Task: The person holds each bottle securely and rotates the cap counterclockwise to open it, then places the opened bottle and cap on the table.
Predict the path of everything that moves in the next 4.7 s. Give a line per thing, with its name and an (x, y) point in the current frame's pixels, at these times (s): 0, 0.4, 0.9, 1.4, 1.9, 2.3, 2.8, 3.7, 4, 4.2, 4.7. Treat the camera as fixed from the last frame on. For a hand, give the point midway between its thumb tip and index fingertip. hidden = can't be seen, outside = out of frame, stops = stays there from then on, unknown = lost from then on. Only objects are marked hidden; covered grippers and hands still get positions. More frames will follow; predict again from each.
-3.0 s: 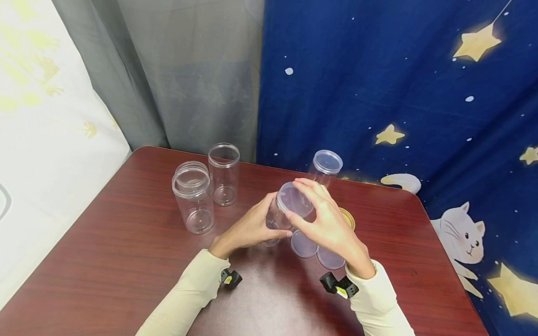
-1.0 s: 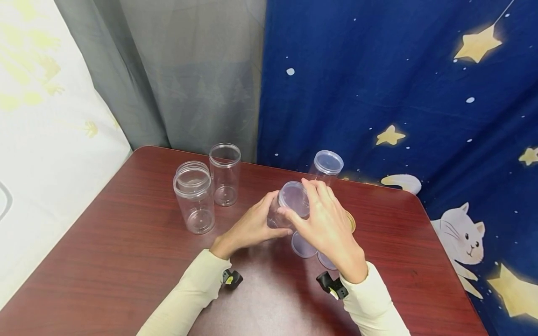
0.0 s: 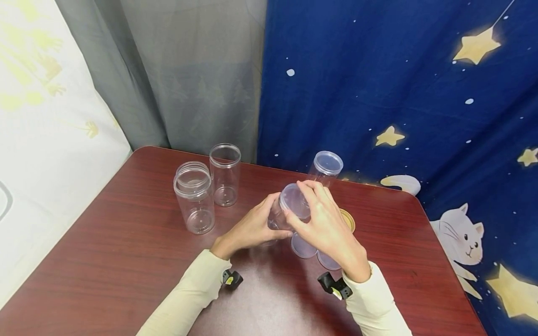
clear plastic jar: (283, 212) (283, 212) (283, 211) (283, 211) (282, 210) (280, 209) (278, 207) (276, 198) (274, 196) stops
clear plastic lid: (297, 201) (297, 200) (298, 200) (299, 200) (299, 199) (300, 199) (302, 201) (305, 206) (305, 208) stops
left hand: (284, 215) (284, 215) (284, 215) (284, 214) (282, 213) (281, 212) (278, 209) (272, 200) (269, 198) stops
right hand: (287, 197) (288, 198) (287, 200) (288, 200) (289, 198) (291, 197) (291, 196) (295, 203) stops

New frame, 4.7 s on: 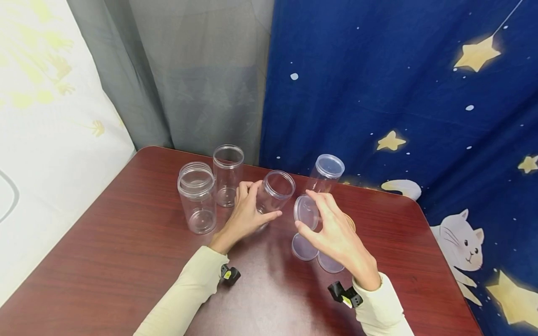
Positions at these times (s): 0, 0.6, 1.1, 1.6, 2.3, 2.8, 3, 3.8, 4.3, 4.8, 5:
clear plastic jar: (272, 198) (266, 196) (261, 196) (258, 195) stops
clear plastic lid: (307, 213) (308, 217) (307, 222) (306, 226) (301, 235) (298, 243) (295, 245) (286, 257) (287, 264) (293, 272) (294, 272)
left hand: (268, 198) (261, 196) (256, 194) (254, 193) (251, 194) stops
right hand: (297, 209) (297, 214) (297, 218) (296, 219) (291, 232) (288, 240) (285, 242) (280, 255) (282, 261) (290, 269) (291, 272)

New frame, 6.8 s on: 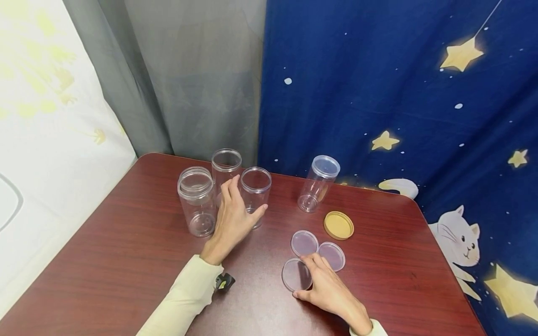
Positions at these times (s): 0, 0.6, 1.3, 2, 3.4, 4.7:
clear plastic jar with bluish lid: (319, 184) (319, 184) (319, 184) (318, 182) (315, 187) (303, 194)
left hand: (247, 191) (274, 188) (304, 190) (308, 186) (311, 184) (299, 193)

